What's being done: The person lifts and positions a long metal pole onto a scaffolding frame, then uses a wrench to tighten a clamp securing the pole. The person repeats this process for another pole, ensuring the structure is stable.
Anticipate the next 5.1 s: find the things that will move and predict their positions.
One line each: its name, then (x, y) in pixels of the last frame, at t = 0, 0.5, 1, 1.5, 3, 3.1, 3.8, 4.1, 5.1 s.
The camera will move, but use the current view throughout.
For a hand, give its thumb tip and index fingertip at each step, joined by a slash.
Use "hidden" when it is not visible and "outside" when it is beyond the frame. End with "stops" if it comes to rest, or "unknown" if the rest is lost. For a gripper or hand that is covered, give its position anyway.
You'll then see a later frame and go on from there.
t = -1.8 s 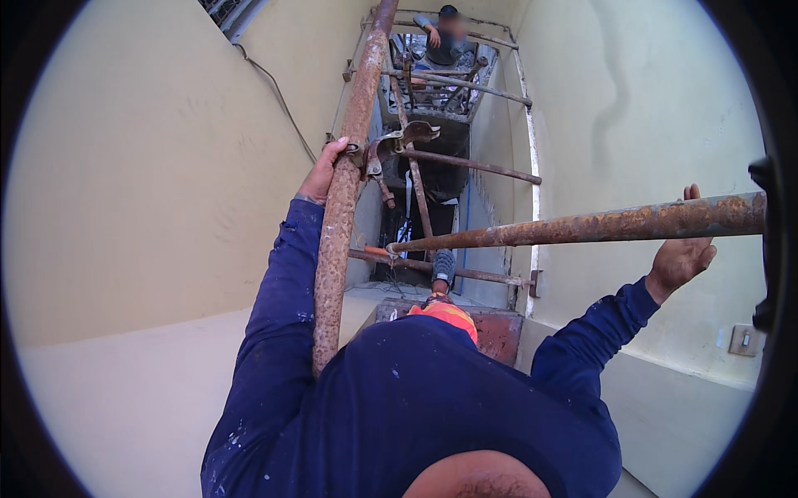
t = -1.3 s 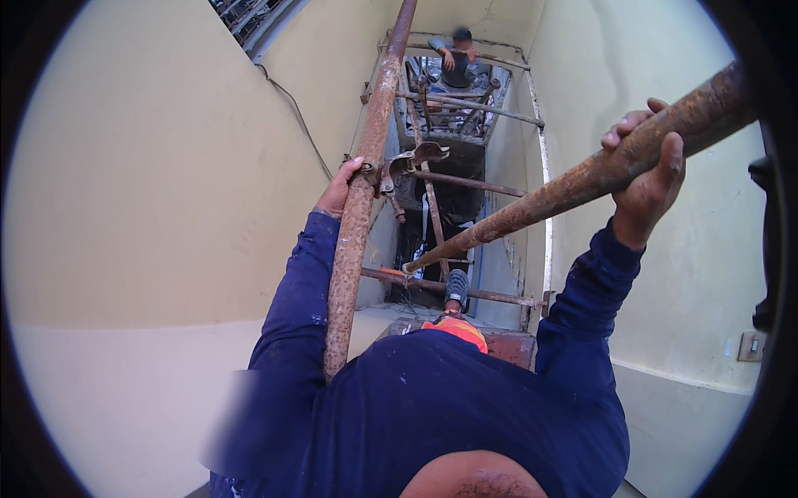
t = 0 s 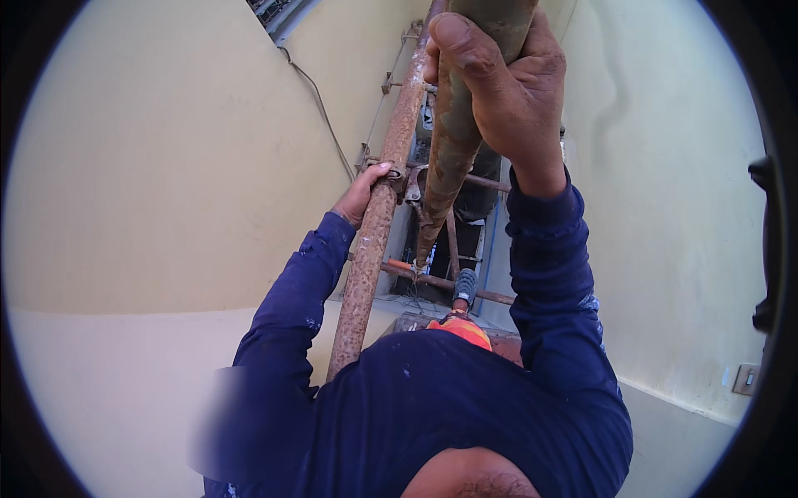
long rusty metal pole: (456, 137) (447, 126) (450, 125) (446, 129) (423, 136) (416, 129) (426, 120) (426, 125) (442, 123)
left hand: (386, 161)/(401, 174) (385, 164)/(399, 175) (379, 172)/(393, 181) (388, 162)/(400, 179) (388, 170)/(400, 183) (388, 170)/(399, 183) (384, 168)/(400, 183) (381, 165)/(401, 182) (366, 164)/(394, 173)
right hand: (441, 22)/(457, 1) (425, 5)/outside (417, 3)/outside (417, 2)/outside (427, 2)/outside outside outside outside (444, 160)/(421, 109)

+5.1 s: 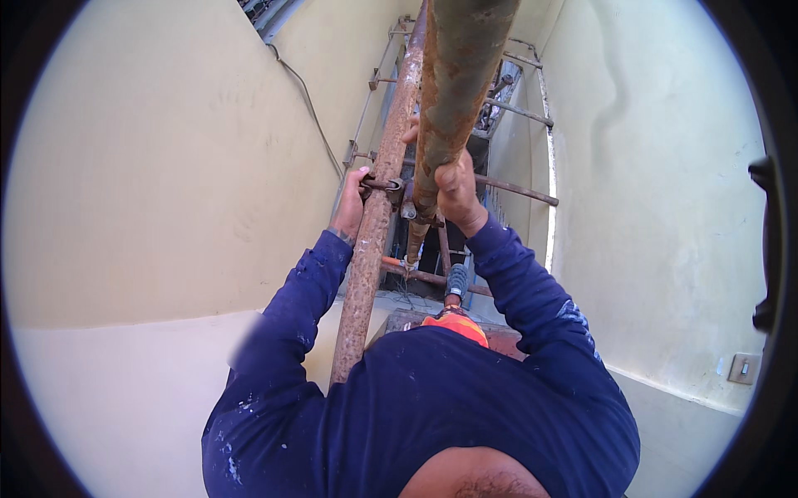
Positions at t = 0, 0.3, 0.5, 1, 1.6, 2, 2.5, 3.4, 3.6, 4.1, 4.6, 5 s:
long rusty metal pole: (444, 131) (440, 135) (438, 140) (437, 148) (434, 147) (433, 149) (435, 132) (431, 155) stops
metal scaffolding clamp: (408, 194) (407, 197) (408, 193) (406, 194) (407, 196) (408, 197) (419, 216) stops
left hand: (362, 167)/(390, 176) (358, 168)/(382, 176) (362, 165)/(385, 173) (360, 161)/(391, 178) (374, 145)/(359, 159) (403, 208)/(400, 159) (433, 208)/(433, 178) (426, 209)/(436, 187) stops
right hand: (447, 169)/(422, 115) (409, 188)/(419, 165) (412, 188)/(424, 175) (411, 182)/(419, 173) (410, 185)/(421, 163) (406, 184)/(419, 175) (449, 182)/(436, 169) (421, 235)/(443, 207) (424, 232)/(440, 215) (428, 228)/(423, 239) (436, 227)/(424, 239) (431, 231)/(425, 241)

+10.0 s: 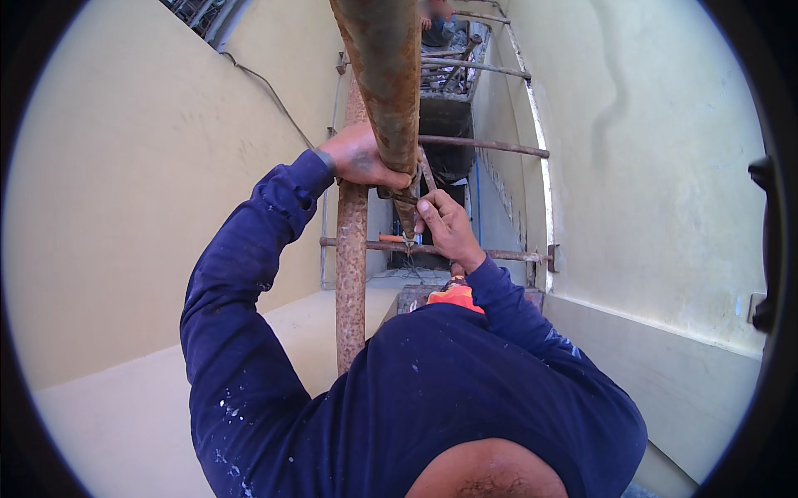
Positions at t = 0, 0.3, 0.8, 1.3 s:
long rusty metal pole: (394, 124) (394, 124) (393, 106) (416, 72)
right hand: (422, 202)/(420, 211) (427, 202)/(419, 211) (448, 110)/(437, 114) (321, 150)/(312, 141)

